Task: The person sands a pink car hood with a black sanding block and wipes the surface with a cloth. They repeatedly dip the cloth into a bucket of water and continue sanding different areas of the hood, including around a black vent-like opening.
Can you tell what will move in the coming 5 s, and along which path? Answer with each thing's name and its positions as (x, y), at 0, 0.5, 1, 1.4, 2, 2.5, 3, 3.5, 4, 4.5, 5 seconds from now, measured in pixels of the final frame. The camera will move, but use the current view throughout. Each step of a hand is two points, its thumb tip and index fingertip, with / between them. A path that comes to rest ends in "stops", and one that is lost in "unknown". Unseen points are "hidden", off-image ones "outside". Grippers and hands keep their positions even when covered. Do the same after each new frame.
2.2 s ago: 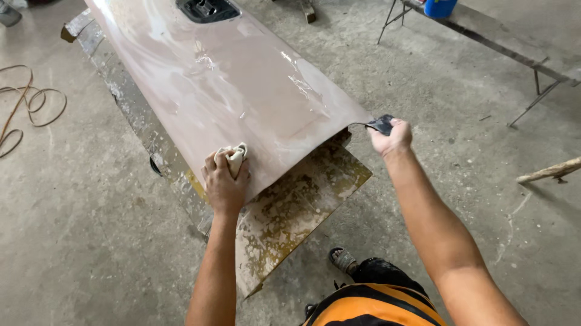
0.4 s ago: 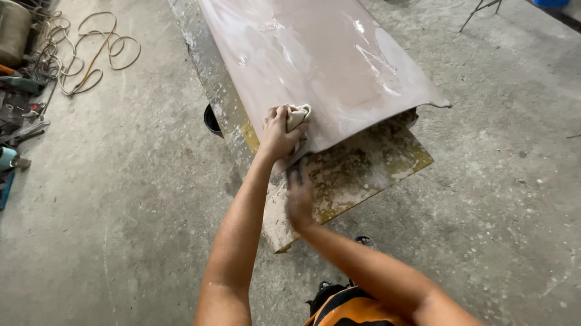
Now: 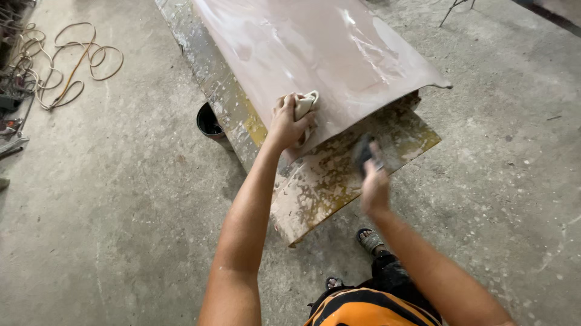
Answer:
black sanding block: (366, 155) (345, 157) (406, 150) (351, 144) (352, 143) (358, 138) (343, 152) (351, 143) (334, 165) (331, 198) (261, 149)
off-white cloth: (304, 107) (302, 104) (331, 87) (309, 75) (307, 78) (309, 74) (308, 77) (308, 78) (308, 80) (307, 138) (218, 173)
left hand: (313, 116)/(299, 94) (307, 120)/(298, 101) (330, 99)/(340, 79) (316, 85)/(309, 71) (314, 84)/(307, 71) (314, 84)/(306, 70) (315, 87)/(307, 72) (317, 89)/(308, 72) (315, 90)/(306, 71) (308, 147)/(308, 129) (226, 173)/(220, 139)
right hand: (364, 164)/(366, 145) (358, 167)/(349, 167) (383, 155)/(382, 143) (348, 131)/(342, 145) (340, 135)/(344, 142) (338, 137)/(351, 148) (341, 137)/(333, 149) (347, 145)/(330, 158) (318, 162)/(309, 178) (325, 190)/(324, 183) (261, 148)/(261, 147)

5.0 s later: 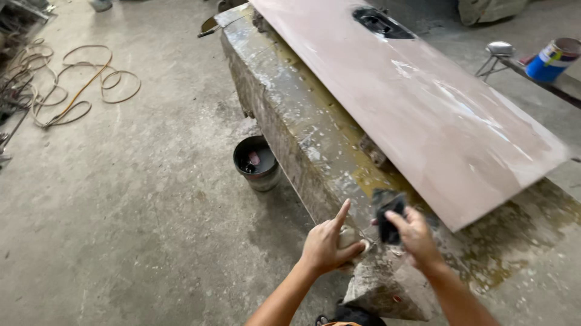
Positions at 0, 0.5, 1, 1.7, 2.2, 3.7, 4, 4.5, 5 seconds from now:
black sanding block: (389, 216) (275, 226) (244, 197) (212, 168) hidden (305, 58) (311, 55) (321, 50) (342, 28)
off-white cloth: (352, 243) (282, 247) (257, 211) (231, 175) (255, 121) (285, 10) (294, 11) (322, 46) (328, 51)
left hand: (365, 244)/(352, 203) (276, 232)/(277, 228) (193, 216)/(202, 222) (208, 168)/(216, 171) (235, 112)/(235, 106) (301, 50)/(307, 40) (310, 50)/(316, 49) (320, 44)/(331, 39) (339, 35)/(345, 40)
right hand: (391, 216)/(385, 212) (339, 173)/(352, 153) (369, 127)/(385, 122) (236, 164)/(240, 169) (250, 132)/(257, 126) (279, 5)/outside (292, 8)/(302, 0) (318, 45)/(333, 37) (318, 56)/(333, 47)

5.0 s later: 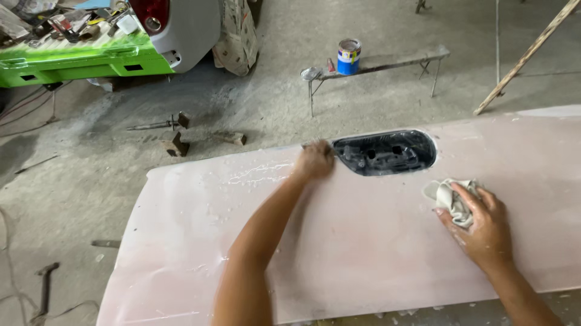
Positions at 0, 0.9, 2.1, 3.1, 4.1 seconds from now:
black sanding block: (319, 150) (222, 161) (287, 225) (228, 238) (231, 246)
off-white cloth: (453, 199) (463, 206) (401, 201) (315, 205) hidden
left hand: (341, 161)/(335, 158) (230, 175)/(228, 165) (282, 234)/(285, 219) (264, 231)/(238, 223) (225, 238)/(198, 236)
right hand: (438, 216)/(453, 189) (449, 219)/(468, 196) (382, 210)/(388, 182) (317, 222)/(312, 198) unknown

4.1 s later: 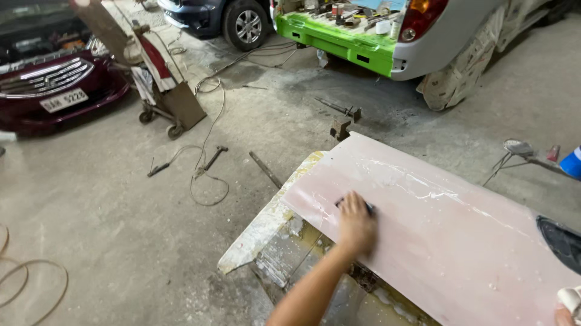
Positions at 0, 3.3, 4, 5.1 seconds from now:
black sanding block: (357, 207) (374, 270) (351, 239) (343, 238)
left hand: (358, 198)/(341, 184) (379, 285)/(383, 255) (350, 240)/(347, 220) (339, 254)/(351, 235)

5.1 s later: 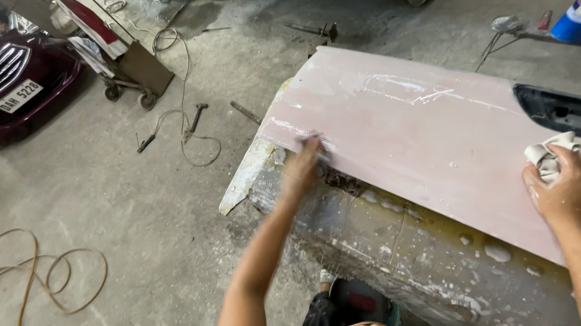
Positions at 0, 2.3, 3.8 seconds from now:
black sanding block: (314, 150) (264, 131) (279, 136)
off-white cloth: (551, 157) (556, 162) (564, 157)
left hand: (313, 166)/(321, 146) (277, 142)/(276, 128) (301, 142)/(308, 136)

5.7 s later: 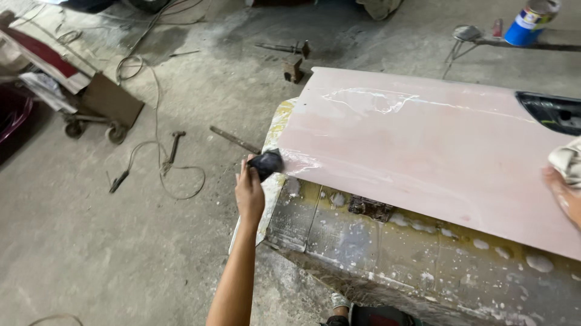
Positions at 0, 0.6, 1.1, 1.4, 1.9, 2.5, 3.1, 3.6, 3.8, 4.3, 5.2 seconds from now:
black sanding block: (265, 164) (379, 181) outside (342, 175) (356, 178) (446, 193) outside outside outside (514, 223) outside
off-white cloth: (568, 163) outside stops
left hand: (257, 168)/(256, 159) (311, 141)/(304, 126) (288, 125)/(271, 111) (290, 122)/(272, 107) (289, 121)/(273, 105) (294, 116)/(278, 103) (294, 116)/(278, 104) (295, 116)/(280, 105) (294, 118)/(280, 108) (296, 122)/(281, 108) (296, 124)/(283, 110)
right hand: (529, 172)/(561, 155) (368, 190)/(367, 163) (520, 227)/(538, 210) (354, 191)/(354, 163) (385, 195)/(390, 169) (457, 219)/(471, 184) outside outside outside (485, 226)/(494, 202) (546, 247)/outside

